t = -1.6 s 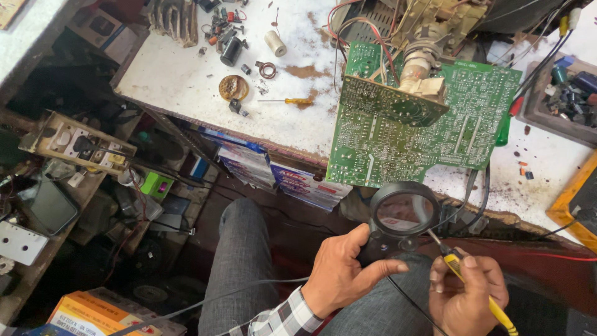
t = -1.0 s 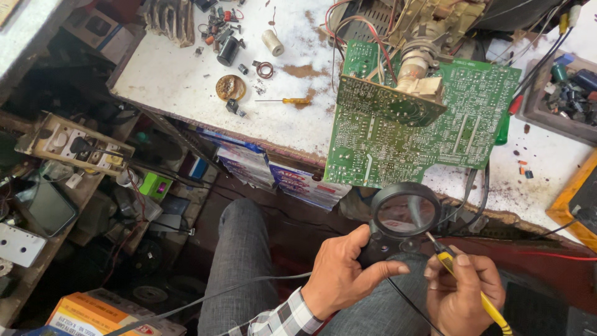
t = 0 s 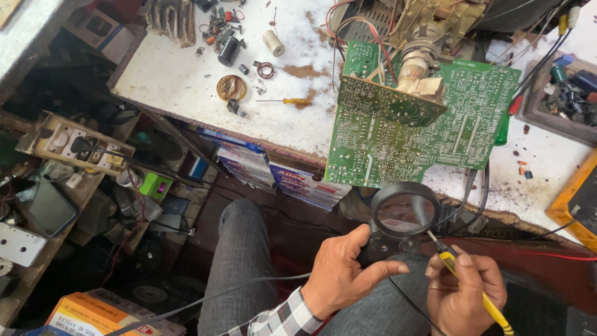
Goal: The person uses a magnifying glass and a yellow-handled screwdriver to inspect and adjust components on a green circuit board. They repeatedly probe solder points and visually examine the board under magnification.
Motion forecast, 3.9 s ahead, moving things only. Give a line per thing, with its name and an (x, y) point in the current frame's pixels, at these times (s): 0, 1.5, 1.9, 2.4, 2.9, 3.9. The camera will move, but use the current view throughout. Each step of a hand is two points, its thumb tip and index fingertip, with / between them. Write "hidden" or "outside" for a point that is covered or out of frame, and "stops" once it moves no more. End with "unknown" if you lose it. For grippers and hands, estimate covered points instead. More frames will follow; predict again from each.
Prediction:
black magnifying glass: (400, 222) (397, 222) (398, 222) (397, 223) (399, 223) (246, 237)
yellow-handled soldering iron: (460, 271) (469, 258) (474, 256) (476, 257) (485, 262) (393, 272)
left hand: (407, 271)/(377, 248) (404, 271)/(375, 249) (404, 271)/(368, 254) (403, 270)/(363, 258) (404, 271)/(365, 257) (271, 273)/(264, 264)
right hand: (465, 259)/(456, 260) (473, 245)/(464, 247) (478, 240)/(469, 243) (478, 240)/(472, 245) (494, 251)/(483, 255) (400, 272)/(395, 248)

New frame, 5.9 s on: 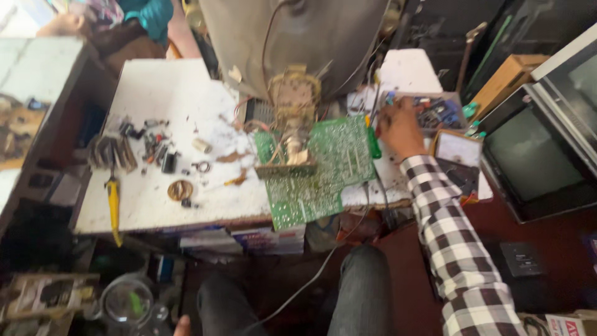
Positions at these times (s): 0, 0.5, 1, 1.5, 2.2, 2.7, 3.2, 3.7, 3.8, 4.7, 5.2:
black magnifying glass: hidden (142, 323) (182, 299) (185, 300) (213, 300) (337, 228) (351, 207) (362, 194) (365, 190) stops
red test probe with black lead: hidden (383, 128) (397, 178) (382, 202) (367, 187) (354, 193) (370, 184) hidden hidden hidden hidden
right hand: (381, 121)/(380, 114) (388, 114)/(392, 112) (395, 159)/(397, 157) (386, 187)/(380, 189) (372, 189)/(372, 183) (363, 194)/(361, 187) (375, 185)/(375, 181) (382, 175)/(383, 172) (380, 177)/(384, 173) (379, 175)/(381, 168) (373, 170)/(376, 163)

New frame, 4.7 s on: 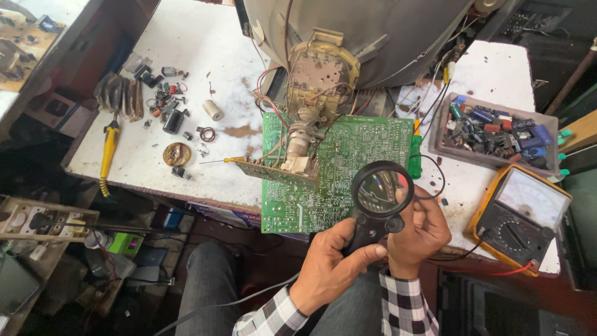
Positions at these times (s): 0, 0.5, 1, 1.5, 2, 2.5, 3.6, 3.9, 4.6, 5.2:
right hand: (404, 195)/(410, 186) (397, 187)/(404, 179) (392, 177)/(397, 175) (392, 177)/(406, 168) (385, 180)/(393, 171) (387, 178)/(393, 172) (382, 180)/(392, 170) unknown

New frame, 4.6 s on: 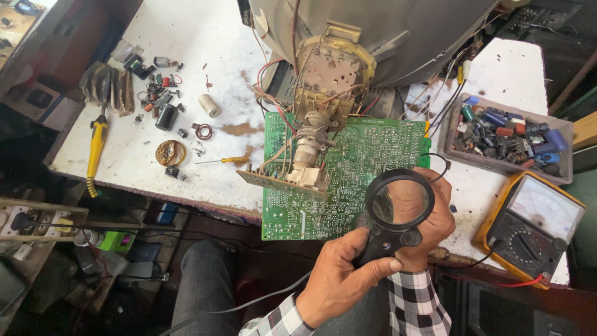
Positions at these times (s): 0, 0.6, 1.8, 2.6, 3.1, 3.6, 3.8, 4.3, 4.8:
black magnifying glass: (393, 214) (393, 215) (392, 214) (391, 213) (391, 214) (390, 214) (391, 214) (392, 219) (338, 251)
red test probe with black lead: hidden hidden hidden hidden hidden hidden hidden (393, 172) (379, 224)
left hand: (397, 265)/(381, 262) (397, 266)/(382, 263) (396, 264)/(378, 263) (395, 264)/(380, 260) (394, 264)/(379, 263) (394, 263)/(382, 260) (394, 263)/(381, 260) (395, 271)/(382, 266) (341, 301)/(343, 279)

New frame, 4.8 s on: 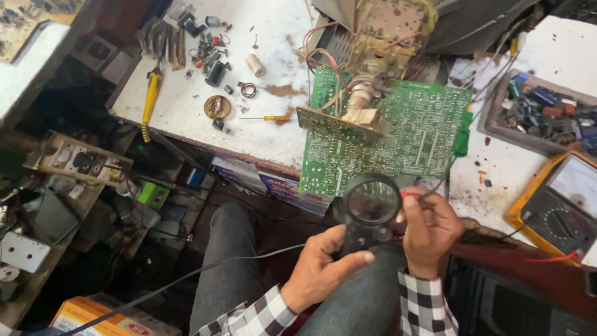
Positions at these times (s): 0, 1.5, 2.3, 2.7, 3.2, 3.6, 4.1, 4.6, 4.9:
black magnifying glass: (368, 214) (387, 209) (395, 211) (394, 211) (390, 212) (383, 219) (383, 222) (380, 228) (380, 229)
left hand: (369, 258)/(371, 241) (388, 252)/(379, 243) (395, 254)/(390, 240) (393, 255)/(385, 245) (389, 256)/(383, 245) (383, 261)/(373, 254) (381, 265)/(369, 260) (378, 269)/(359, 268) (378, 270)/(357, 270)
right hand: (413, 197)/(411, 191) (407, 191)/(410, 192) (415, 189)/(418, 187) (410, 192)/(415, 189) (405, 194)/(412, 191) (403, 200)/(406, 196) (402, 197)/(404, 195) (397, 203)/(402, 198) (395, 202)/(397, 196)

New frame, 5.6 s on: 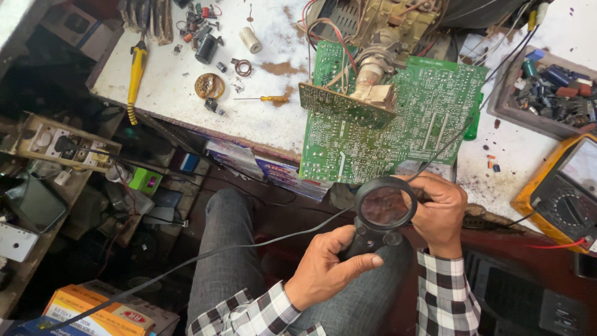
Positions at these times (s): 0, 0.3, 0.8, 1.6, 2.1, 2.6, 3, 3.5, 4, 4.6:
black magnifying glass: (382, 217) (381, 218) (382, 217) (387, 217) (388, 216) (389, 215) (391, 213) (391, 213) (397, 208) (397, 208)
left hand: (379, 262)/(370, 255) (378, 262)/(372, 253) (380, 262)/(369, 256) (384, 261)/(374, 254) (385, 261)/(378, 250) (388, 260)/(372, 256) (389, 259)/(376, 253) (391, 258)/(383, 247) (395, 255)/(391, 242) (396, 254)/(390, 243)
right hand: (400, 190)/(399, 181) (399, 190)/(399, 181) (397, 187)/(399, 180) (397, 186)/(401, 181) (401, 184)/(405, 184) (403, 184)/(406, 183) (404, 182)/(407, 182) (407, 182)/(408, 179) (414, 177)/(415, 175) (412, 175)/(413, 175)

